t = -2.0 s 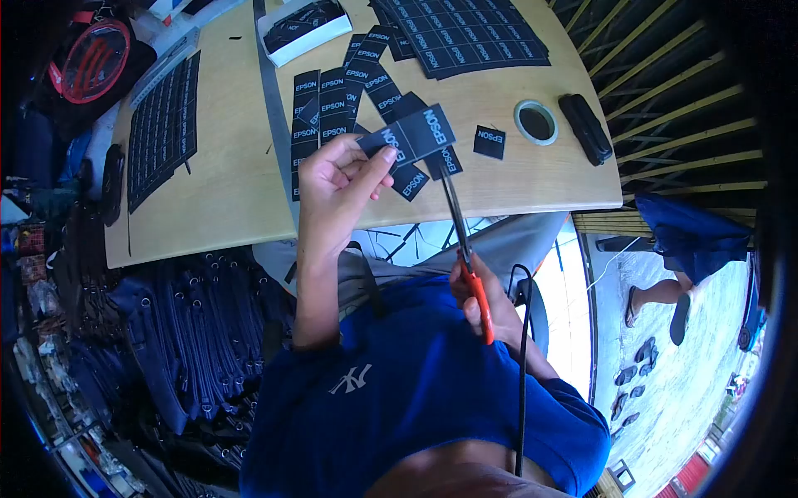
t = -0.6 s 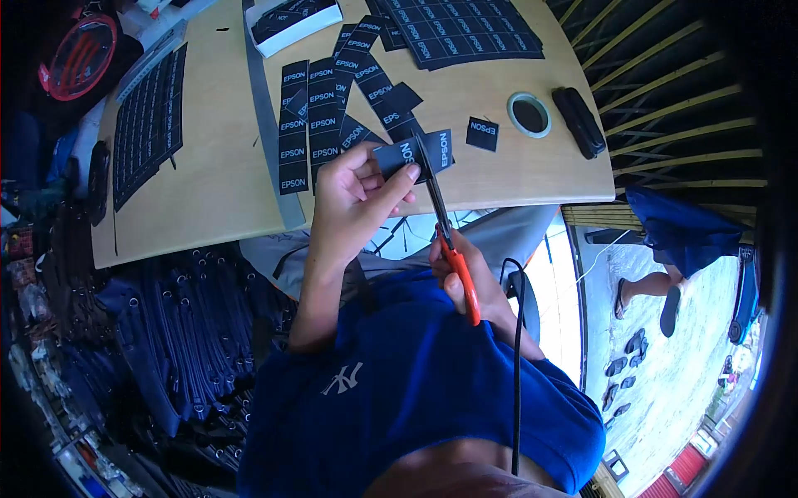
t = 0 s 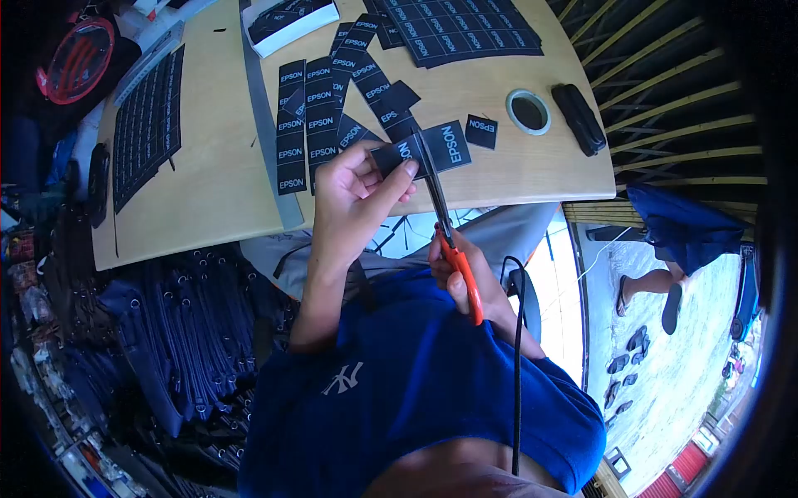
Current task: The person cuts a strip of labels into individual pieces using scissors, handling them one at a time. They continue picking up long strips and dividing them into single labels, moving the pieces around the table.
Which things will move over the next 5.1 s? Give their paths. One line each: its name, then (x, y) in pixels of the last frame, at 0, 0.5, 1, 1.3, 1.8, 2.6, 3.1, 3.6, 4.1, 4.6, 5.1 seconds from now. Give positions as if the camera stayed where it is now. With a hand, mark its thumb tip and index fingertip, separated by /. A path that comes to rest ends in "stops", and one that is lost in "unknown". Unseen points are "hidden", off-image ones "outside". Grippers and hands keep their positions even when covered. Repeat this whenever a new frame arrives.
orange-handled scissors: (446, 233) (446, 233) (446, 233) (445, 233) (445, 232) (440, 223) (441, 228) (445, 228) (467, 220) (523, 208) (575, 225)
short black EPSON label piece: (394, 156) (393, 156) (393, 157) (393, 157) (393, 153) (374, 137) (381, 150) (402, 171) (380, 162) (442, 210) (492, 252)
black EPSON label: (448, 146) (448, 146) (448, 149) (448, 148) (444, 142) hidden hidden (450, 156) (429, 154) (442, 171) (502, 248)
left hand: (411, 168)/(403, 162) (411, 169)/(403, 161) (413, 169)/(404, 161) (413, 169)/(405, 163) (412, 164)/(406, 155) (394, 146)/(389, 141) (401, 163)/(396, 159) (419, 183)/(415, 174) (396, 169)/(391, 163) (451, 213)/(447, 204) (494, 261)/(496, 249)
right hand: (452, 282)/(436, 264) (451, 280)/(435, 263) (451, 278)/(435, 263) (442, 268)/(435, 269) (430, 258)/(439, 267) (439, 268)/(444, 265) (457, 281)/(441, 266) (456, 269)/(442, 266) (455, 249)/(451, 259) (526, 236)/(498, 243) (585, 252)/(542, 251)

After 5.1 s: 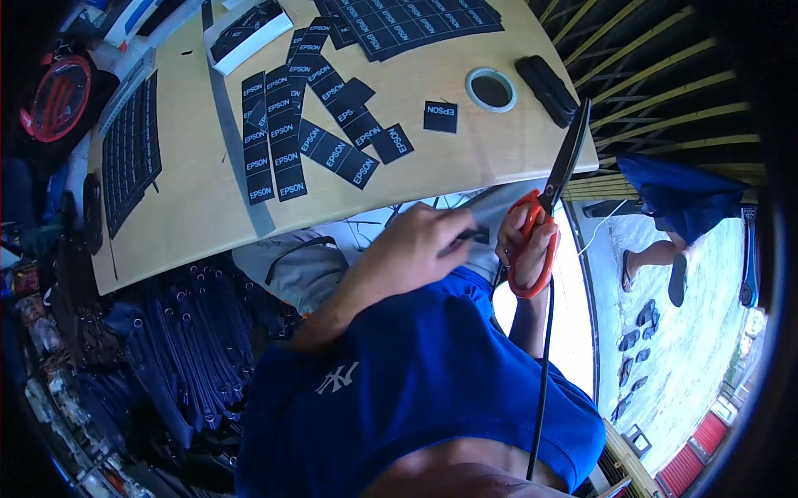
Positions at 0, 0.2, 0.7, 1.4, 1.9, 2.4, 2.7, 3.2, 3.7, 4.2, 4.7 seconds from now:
orange-handled scissors: (549, 202) (531, 199) (429, 217) (405, 232) (407, 235) (403, 238) (416, 226) (434, 205) (401, 226) (394, 234) (394, 234)
short black EPSON label piece: (461, 239) (403, 200) (361, 183) (348, 173) (346, 177) (339, 180) (338, 181) (374, 235) (331, 201) stops
black EPSON label: (481, 234) (467, 227) stops
left hand: (465, 248)/(465, 235) (410, 211)/(405, 199) (363, 189)/(370, 192) (359, 183)/(343, 199) (357, 188)/(350, 194) (354, 192)/(346, 198) (348, 193)/(340, 198) (374, 250)/(375, 240) (336, 195)/(333, 183) (345, 191)/(340, 178) (345, 189)/(340, 176)
right hand: (559, 229)/(517, 233) (543, 227)/(505, 235) (409, 271)/(426, 244) (412, 283)/(407, 261) (404, 275)/(405, 269) (385, 269)/(404, 270) (402, 257)/(408, 266) (387, 239)/(396, 232) (399, 280)/(392, 255) (396, 293)/(387, 268) (393, 293)/(387, 267)

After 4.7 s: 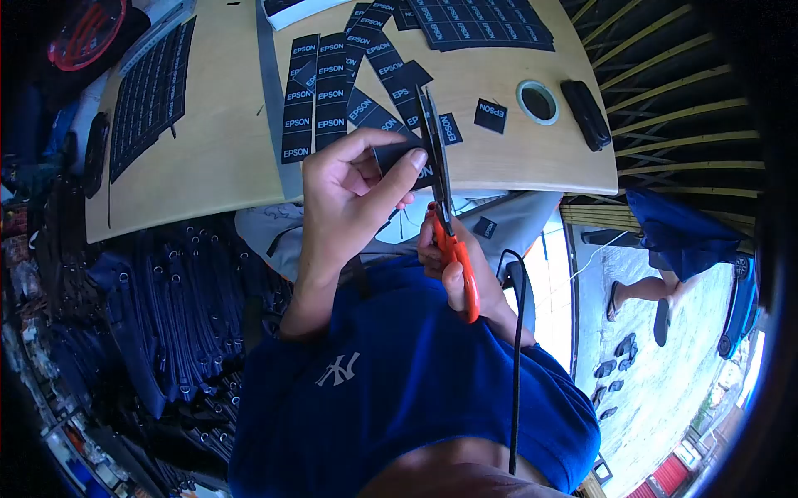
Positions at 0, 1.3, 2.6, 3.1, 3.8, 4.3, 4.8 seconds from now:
orange-handled scissors: (446, 215) (492, 191) (550, 195) (550, 191) (554, 191) (545, 188) (545, 190)
short black EPSON label piece: (405, 166) (397, 131) (499, 116) (494, 109) outside hidden hidden
black EPSON label: (490, 116) (490, 116) (515, 120) hidden hidden hidden hidden
black EPSON label: (414, 76) (414, 76) (414, 76) (414, 76) (414, 76) (387, 22) outside
left hand: (420, 158)/(412, 145) (382, 116)/(393, 120) (502, 130)/(502, 115) (489, 125)/(491, 116) outside (400, 31)/(397, 20) outside
right hand: (447, 271)/(425, 249) (490, 215)/(467, 230) (549, 212)/(515, 222) (548, 205)/(517, 217) (552, 206)/(524, 215) (543, 203)/(515, 215) (544, 207)/(517, 217)

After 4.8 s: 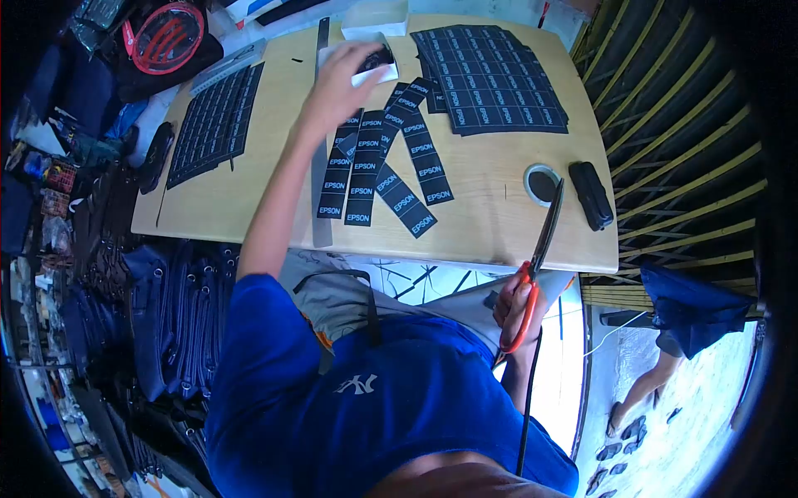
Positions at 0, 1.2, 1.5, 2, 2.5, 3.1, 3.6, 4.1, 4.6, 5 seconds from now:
orange-handled scissors: (534, 266) (421, 269) (418, 276) (414, 279) (436, 329) (451, 336) (451, 336) (439, 334) stops
long black EPSON label strip: (364, 166) (389, 234) (389, 246) (382, 246) (384, 246) (383, 253) (387, 256) (404, 265) stops
left hand: (387, 71)/(374, 45) (377, 299)/(371, 252) (367, 299)/(366, 266) (367, 301)/(372, 264) (364, 302)/(371, 254) (356, 313)/(371, 257) (357, 313)/(375, 261) (367, 324)/(392, 278) stops
right hand: (527, 281)/(508, 290) (386, 291)/(403, 290) (383, 296)/(398, 296) (386, 299)/(398, 294) (420, 359)/(437, 333) (450, 366)/(459, 350) (456, 370)/(456, 349) (445, 369)/(447, 350) (440, 367)/(443, 351) (434, 363)/(443, 353)

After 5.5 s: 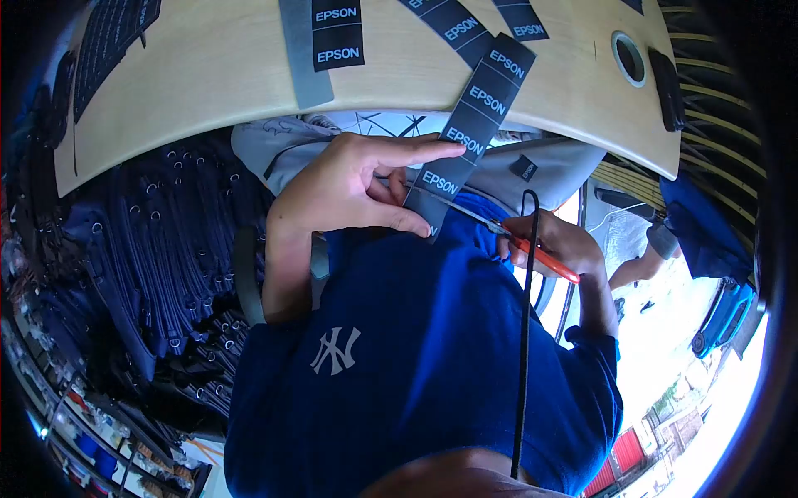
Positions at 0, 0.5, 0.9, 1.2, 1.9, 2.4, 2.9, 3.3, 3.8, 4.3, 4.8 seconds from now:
orange-handled scissors: (501, 230) (500, 229) (506, 211) (499, 204) (461, 197) (485, 129) (476, 139) (493, 188) (484, 239) stops
long black EPSON label strip: (469, 133) (449, 124) (393, 44) outside hidden (377, 64) (422, 130) (344, 100) (415, 146) (432, 155) (434, 155)
black EPSON label: hidden hidden (384, 147) outside hidden hidden hidden hidden hidden hidden hidden
left hand: (423, 233)/(461, 150) (412, 230)/(445, 142) (378, 160)/(388, 31) unknown
right hand: (508, 273)/(507, 254) (503, 266)/(518, 255) (512, 245)/(517, 224) (510, 235)/(516, 223) (470, 250)/(479, 212) (438, 214)/(446, 158) (437, 188)/(439, 155) (489, 261)/(463, 204) (517, 309)/(489, 259) (516, 300)/(494, 262) (502, 286)/(494, 265)

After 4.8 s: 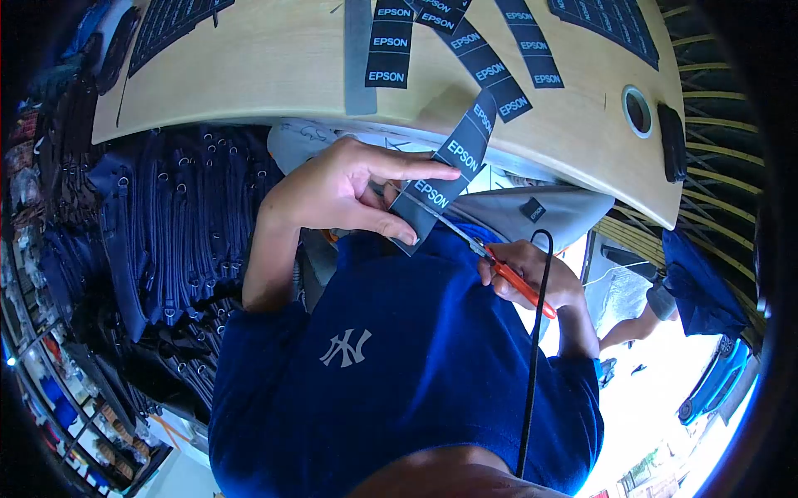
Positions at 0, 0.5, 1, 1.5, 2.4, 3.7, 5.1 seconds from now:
orange-handled scissors: (484, 251) (482, 250) (484, 260) (499, 244) (540, 142) (558, 175) (520, 251)
long black EPSON label strip: (451, 169) (447, 168) (418, 123) hidden (479, 31) (522, 161) (456, 137)
black EPSON label: hidden hidden (389, 190) outside outside outside hidden
left hand: (408, 240)/(457, 177) (404, 238)/(453, 173) (383, 206)/(427, 121) unknown
right hand: (494, 293)/(491, 282) (488, 283)/(502, 285) (485, 301)/(480, 269) (492, 278)/(508, 276) (487, 178)/(495, 153) (512, 194)/(529, 198) (528, 313)/(508, 270)

